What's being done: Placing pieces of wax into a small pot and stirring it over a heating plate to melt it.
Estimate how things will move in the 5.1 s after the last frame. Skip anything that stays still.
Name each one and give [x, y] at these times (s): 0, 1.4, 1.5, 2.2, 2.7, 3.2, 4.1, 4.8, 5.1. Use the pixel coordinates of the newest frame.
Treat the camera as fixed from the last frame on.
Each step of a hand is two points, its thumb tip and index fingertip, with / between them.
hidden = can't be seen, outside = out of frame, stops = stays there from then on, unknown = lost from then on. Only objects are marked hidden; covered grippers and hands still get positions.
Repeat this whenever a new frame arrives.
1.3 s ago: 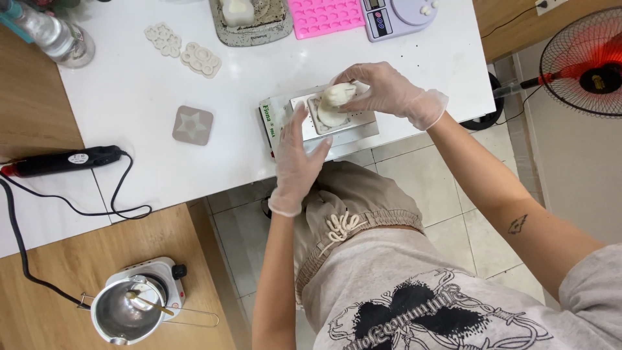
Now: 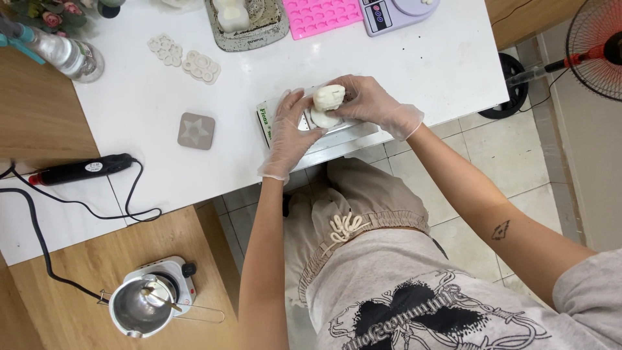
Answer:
white wax figurine: [328, 104] [325, 105] [326, 106] [348, 112] stops
left hand: [327, 135]/[314, 99] [324, 134]/[308, 92] [321, 136]/[302, 93] [299, 173]/[264, 142] [313, 203]/[279, 171] [310, 216]/[277, 188] [299, 222]/[270, 200] [297, 216]/[281, 195] [296, 217]/[284, 202]
right hand: [331, 119]/[325, 91] [327, 125]/[319, 92] [331, 124]/[322, 90] [352, 131]/[348, 83] [352, 135]/[352, 80] [376, 101]/[370, 57] [385, 82]/[379, 37] [399, 97]/[387, 31] [458, 25]/outside

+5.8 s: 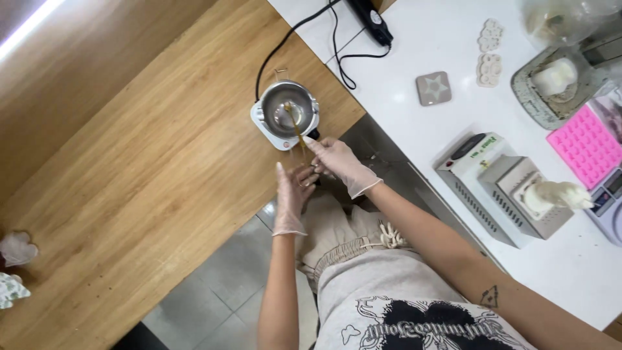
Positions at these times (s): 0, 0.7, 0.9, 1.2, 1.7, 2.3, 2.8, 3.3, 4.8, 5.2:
small steel melting pot: [288, 109] [263, 99] [262, 97] [270, 98] [275, 96] [276, 97] [268, 93] [265, 90] [288, 86] [288, 82]
small gold spoon: [295, 127] [273, 97] [263, 90] [266, 88] [281, 94] [281, 96] [281, 90] [286, 87] [335, 96] [334, 94]
left hand: [274, 163]/[301, 163] [299, 158]/[299, 160] [297, 159]/[297, 160] [299, 159]/[297, 166] [299, 162]/[296, 168] [298, 162]/[297, 168] [297, 157]/[300, 167] [294, 156]/[298, 166] [294, 150]/[297, 166] [298, 145]/[299, 163]
right hand: [307, 141]/[315, 151] [308, 114]/[308, 112] [291, 90]/[288, 83] [298, 83]/[294, 86] [316, 91]/[313, 102] [313, 93]/[309, 103] [309, 86]/[306, 97] [309, 78]/[309, 89] [355, 112]/[353, 111] [354, 112]/[352, 109]

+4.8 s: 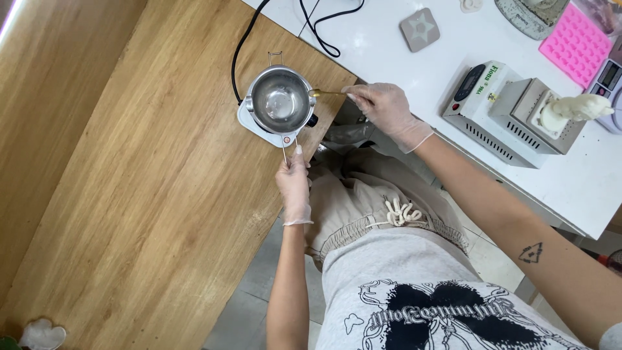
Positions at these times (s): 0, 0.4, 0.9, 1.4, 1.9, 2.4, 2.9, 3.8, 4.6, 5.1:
small steel melting pot: [280, 99] [278, 98] [280, 98] [280, 99] [285, 99] [294, 97] [294, 95] [284, 93] stops
left hand: [297, 150]/[304, 166] [299, 145]/[305, 163] [301, 145]/[308, 164] [305, 146]/[315, 164] [315, 143]/[325, 161] [322, 141]/[333, 158] [322, 140]/[333, 157] [301, 145]/[306, 164] stops
right hand: [352, 94]/[350, 93] [351, 93]/[347, 91] [352, 103]/[349, 102] [349, 115]/[341, 105] [344, 116]/[337, 106] [360, 102]/[355, 96] [358, 110]/[353, 103] [356, 100]/[351, 94] [350, 118]/[342, 109] [354, 95]/[349, 90]

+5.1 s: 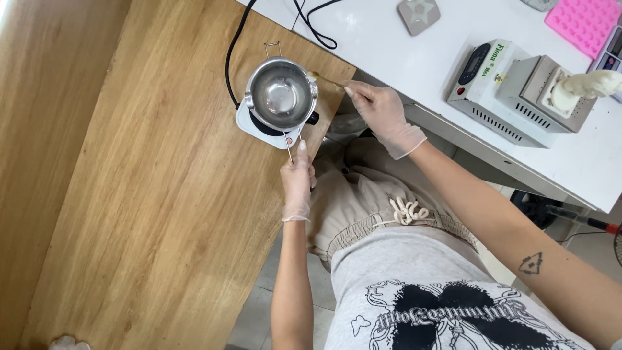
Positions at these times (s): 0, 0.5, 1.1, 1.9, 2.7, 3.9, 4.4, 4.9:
small gold spoon: [331, 83] [335, 79] [335, 85] [337, 91] [332, 96] [336, 97] [337, 96] [333, 103]
right hand: [351, 92]/[345, 86] [357, 89]/[351, 83] [359, 92]/[348, 86] [356, 97]/[349, 92] [351, 101]/[346, 99] [354, 102]/[350, 99] [356, 106]/[351, 101] [350, 117]/[343, 110]

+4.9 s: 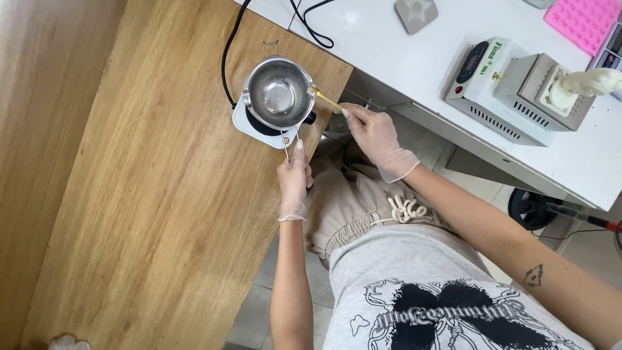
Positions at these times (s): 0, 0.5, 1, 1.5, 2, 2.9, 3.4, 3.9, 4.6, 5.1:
small gold spoon: [330, 101] [317, 77] [296, 85] [302, 83] [305, 100] [308, 98] [307, 100] [307, 106] [292, 87] [292, 87]
left hand: [298, 142]/[304, 164] [296, 144]/[302, 166] [289, 154]/[291, 164] [296, 155]/[290, 165] [303, 156]/[302, 168] [304, 154]/[301, 168] [304, 155]/[301, 168] [303, 154]/[302, 167] [301, 155]/[302, 171] [262, 200]/[271, 188]
right hand: [348, 114]/[341, 108] [336, 91]/[331, 88] [306, 88]/[294, 87] [320, 76]/[310, 82] [329, 103]/[322, 101] [334, 111]/[326, 106] [334, 113]/[330, 108] [336, 118]/[330, 112] [328, 55]/[320, 40] [321, 128]/[326, 113]

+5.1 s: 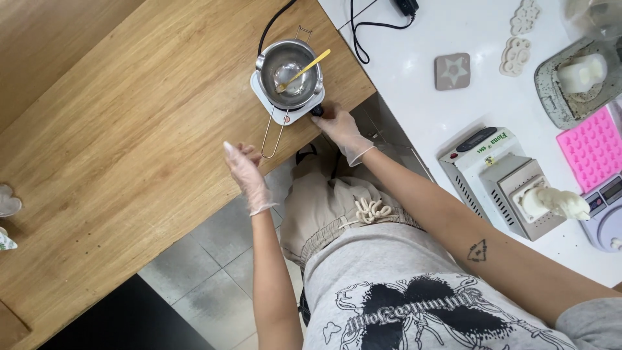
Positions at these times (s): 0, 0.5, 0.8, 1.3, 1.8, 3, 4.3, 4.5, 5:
small steel melting pot: [290, 74] [290, 74] [290, 74] [290, 74] [290, 74] [285, 74] [279, 64] stops
small gold spoon: [304, 70] [304, 70] [304, 70] [304, 70] [304, 70] [303, 64] [294, 56] [296, 50] [305, 64]
left hand: [225, 144]/[240, 143] [247, 167]/[264, 164] [246, 171]/[264, 168] [248, 175]/[264, 172] [250, 148]/[250, 151] [278, 127]/[279, 138] [270, 119]/[272, 133] stops
right hand: [311, 117]/[322, 110] [322, 111]/[317, 116] [319, 109]/[318, 116] [313, 118]/[325, 116] [342, 66]/[341, 65] [297, 50]/[304, 67] [285, 42]/[295, 60] [284, 38]/[292, 48] [304, 45]/[302, 61]

